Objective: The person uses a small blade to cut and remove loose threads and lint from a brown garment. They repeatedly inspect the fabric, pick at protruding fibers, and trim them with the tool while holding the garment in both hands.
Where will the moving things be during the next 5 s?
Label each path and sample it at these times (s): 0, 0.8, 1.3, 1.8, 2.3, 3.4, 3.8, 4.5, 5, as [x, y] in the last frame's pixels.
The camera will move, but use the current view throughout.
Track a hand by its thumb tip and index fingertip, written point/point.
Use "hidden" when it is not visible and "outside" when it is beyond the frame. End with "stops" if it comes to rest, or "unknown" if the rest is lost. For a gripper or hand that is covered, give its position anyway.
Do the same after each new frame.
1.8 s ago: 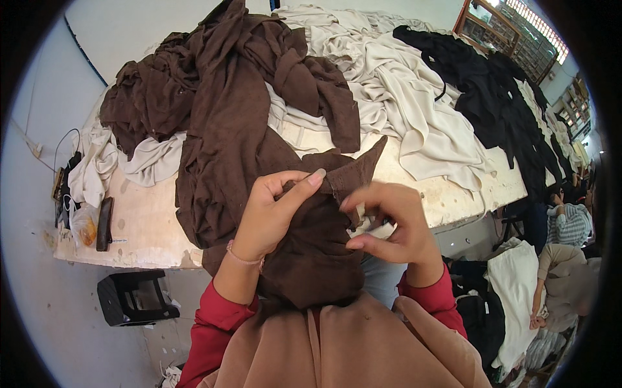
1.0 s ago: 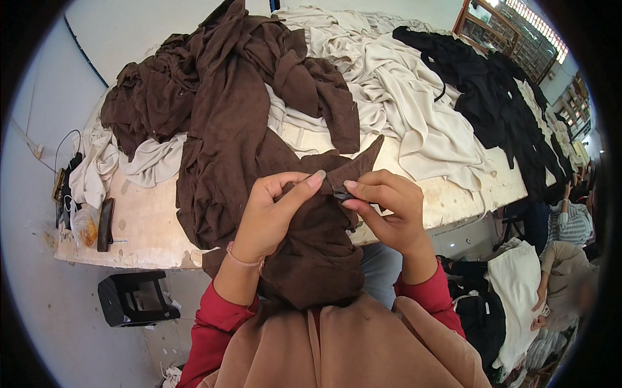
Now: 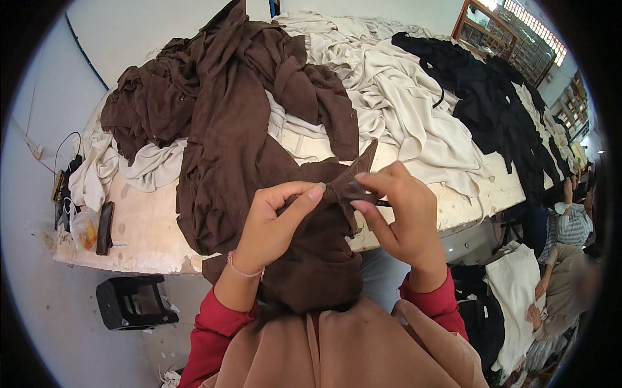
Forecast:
brown buttoned garment: [311, 254] [314, 256] [314, 258] [315, 258] [315, 258] [317, 260] [318, 262] [284, 230] [256, 204]
blue-handled thread snips: [365, 198] [346, 197] [343, 195] [353, 208] [377, 207] [351, 211] [346, 215] [343, 208] [336, 199]
left hand: [315, 191]/[323, 188] [319, 195]/[325, 189] [319, 197]/[327, 190] [314, 189]/[326, 191] [320, 203]/[317, 203] [326, 229]/[316, 232] [324, 231]/[316, 232] [202, 153]/[195, 160] [82, 118]/[98, 90]
right hand: [354, 207]/[358, 177] [354, 205]/[349, 185] [351, 206]/[346, 186] [341, 206]/[341, 190] [363, 205]/[358, 193] [353, 225]/[366, 215] [353, 226]/[366, 219] [315, 227]/[314, 182] [307, 226]/[299, 188]

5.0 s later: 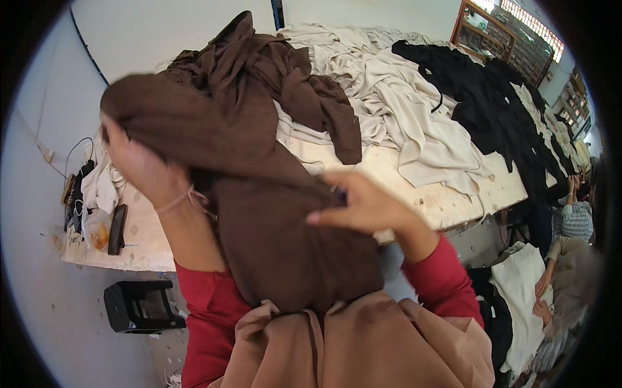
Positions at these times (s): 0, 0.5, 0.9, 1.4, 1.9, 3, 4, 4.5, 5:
brown buttoned garment: [267, 199] [295, 57] [331, 136] [318, 148] [323, 163] [317, 187] stops
blue-handled thread snips: [339, 196] [362, 94] [395, 172] [401, 183] [466, 219] [310, 249] [295, 247] [316, 271] [326, 305]
left hand: [107, 117]/[122, 94] [152, 107]/[159, 83] [209, 219]/[210, 208] [207, 230]/[209, 217] [190, 227]/[177, 200] [270, 264]/[269, 244] [279, 268]/[277, 256] [247, 261]/[246, 240] [282, 262]/[301, 247]
right hand: [314, 220]/[306, 187] [386, 135]/[376, 88] [385, 192]/[381, 172] [392, 189]/[394, 176] [453, 220]/[444, 205] [302, 263]/[305, 240] [303, 256]/[300, 243] [310, 278]/[307, 254] [325, 302]/[312, 287]

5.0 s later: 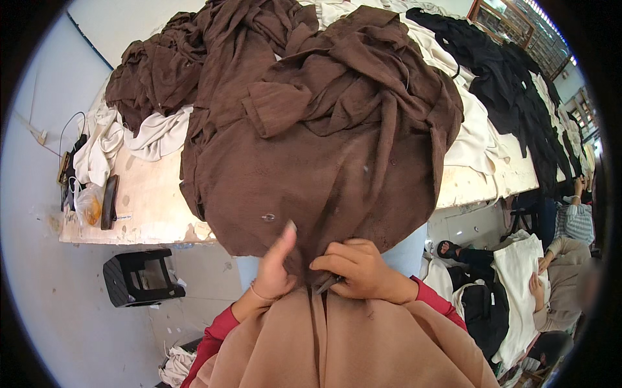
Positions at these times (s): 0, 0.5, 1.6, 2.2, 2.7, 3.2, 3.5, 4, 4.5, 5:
brown buttoned garment: [326, 145] [329, 141] [326, 130] [331, 138] [337, 138] [337, 137] [338, 137] [338, 138] [334, 134] [339, 138]
blue-handled thread snips: [328, 283] [351, 220] [361, 211] [345, 293] [430, 248] [350, 205] [343, 205] [342, 204] [376, 206] [401, 269]
left hand: [280, 233]/[302, 215] [238, 194]/[276, 175] [177, 209]/[212, 204] [308, 221]/[317, 215] [256, 192]/[289, 169] [286, 195]/[312, 182] [289, 198]/[310, 182] [289, 199]/[311, 183] [244, 184]/[266, 162] [221, 173]/[238, 154]
right hand: [327, 279]/[313, 263] [338, 229]/[346, 206] [357, 217]/[355, 199] [350, 289]/[331, 275] [421, 243]/[424, 236] [341, 215]/[352, 199] [341, 214]/[354, 203] [345, 215]/[356, 204] [368, 227]/[374, 203] [395, 273]/[386, 259]

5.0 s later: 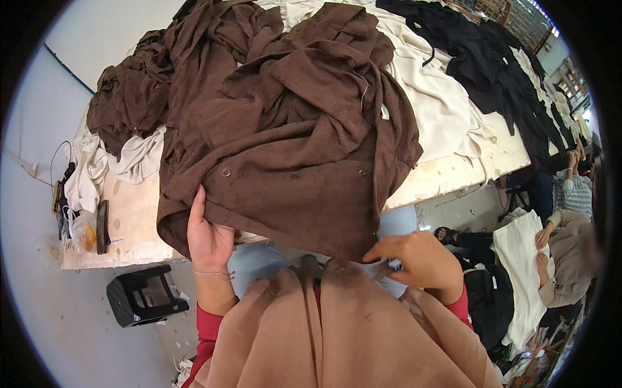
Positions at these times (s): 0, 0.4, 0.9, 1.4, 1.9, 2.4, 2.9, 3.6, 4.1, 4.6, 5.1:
brown buttoned garment: [306, 141] [305, 142] [317, 145] [322, 158] [315, 160] [309, 162] [315, 161] [315, 165] [315, 160] stops
blue-handled thread snips: [387, 267] [383, 147] [428, 173] [467, 201] [300, 198] [376, 193] [407, 200] [367, 241] [336, 199] [314, 202] [391, 208]
left hand: [196, 190]/[211, 169] [245, 234]/[238, 215] [276, 211]/[297, 193] [226, 209]/[254, 184] [230, 220]/[261, 193] [201, 213]/[228, 183] [194, 197]/[212, 170] [280, 218]/[273, 196] [278, 215]/[271, 193] [277, 215]/[271, 194] [248, 204]/[237, 184]
right hand: [381, 271]/[370, 258] [369, 149]/[394, 140] [446, 172]/[441, 151] [451, 191]/[464, 178] [314, 213]/[316, 195] [357, 206]/[351, 168] [381, 202]/[380, 191] [365, 248]/[358, 227] [331, 207]/[332, 193] [321, 209]/[324, 195] [381, 223]/[381, 199]

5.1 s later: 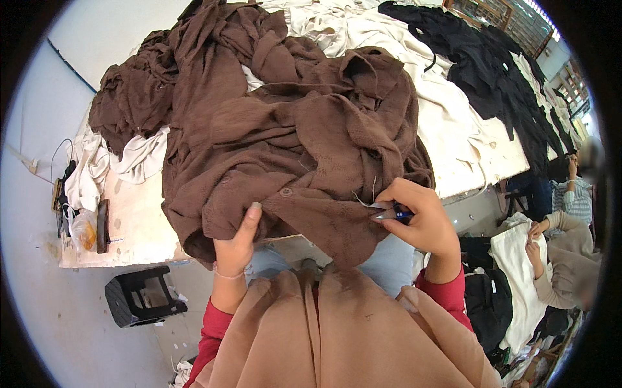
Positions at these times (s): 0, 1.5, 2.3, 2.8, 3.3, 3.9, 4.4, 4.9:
brown buttoned garment: [316, 160] [307, 159] [282, 122] [275, 144] [278, 143] [267, 145] [283, 145] [274, 159]
blue-handled thread snips: [393, 211] [446, 219] [430, 148] [407, 91] [294, 92] [400, 126] [396, 103] [392, 85]
left hand: [251, 206]/[241, 186] [182, 141]/[197, 134] [103, 207]/[100, 184] [176, 172]/[169, 153] [272, 152]/[262, 135] [262, 187]/[258, 177] [167, 146]/[174, 139] [224, 133]/[211, 127]
right hand: [383, 226]/[383, 202] [420, 227]/[421, 185] [402, 23]/outside [382, 85]/[376, 76] [302, 92]/[302, 81] [381, 122]/[381, 115] [441, 59]/[430, 58] [374, 82]/[386, 69]

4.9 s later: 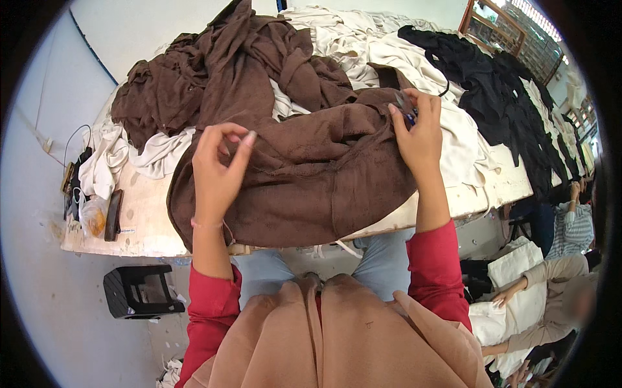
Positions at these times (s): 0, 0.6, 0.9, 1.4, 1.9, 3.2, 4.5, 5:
blue-handled thread snips: [407, 111] [376, 134] [351, 165] [297, 175] [354, 191] [377, 176] [364, 176] [370, 173]
left hand: [252, 140]/[241, 133] [294, 194]/[297, 188] [264, 176]/[260, 172] [266, 174]/[262, 168] [291, 182]/[294, 165] [293, 171]/[296, 175] [289, 165]/[290, 175] [289, 166]/[290, 176]
right hand: [392, 107]/[402, 95] [360, 137]/[371, 121] [344, 172]/[353, 155] [305, 188]/[313, 180] [342, 193]/[335, 175] [348, 179]/[360, 161] [338, 183]/[330, 172] [350, 182]/[349, 159]

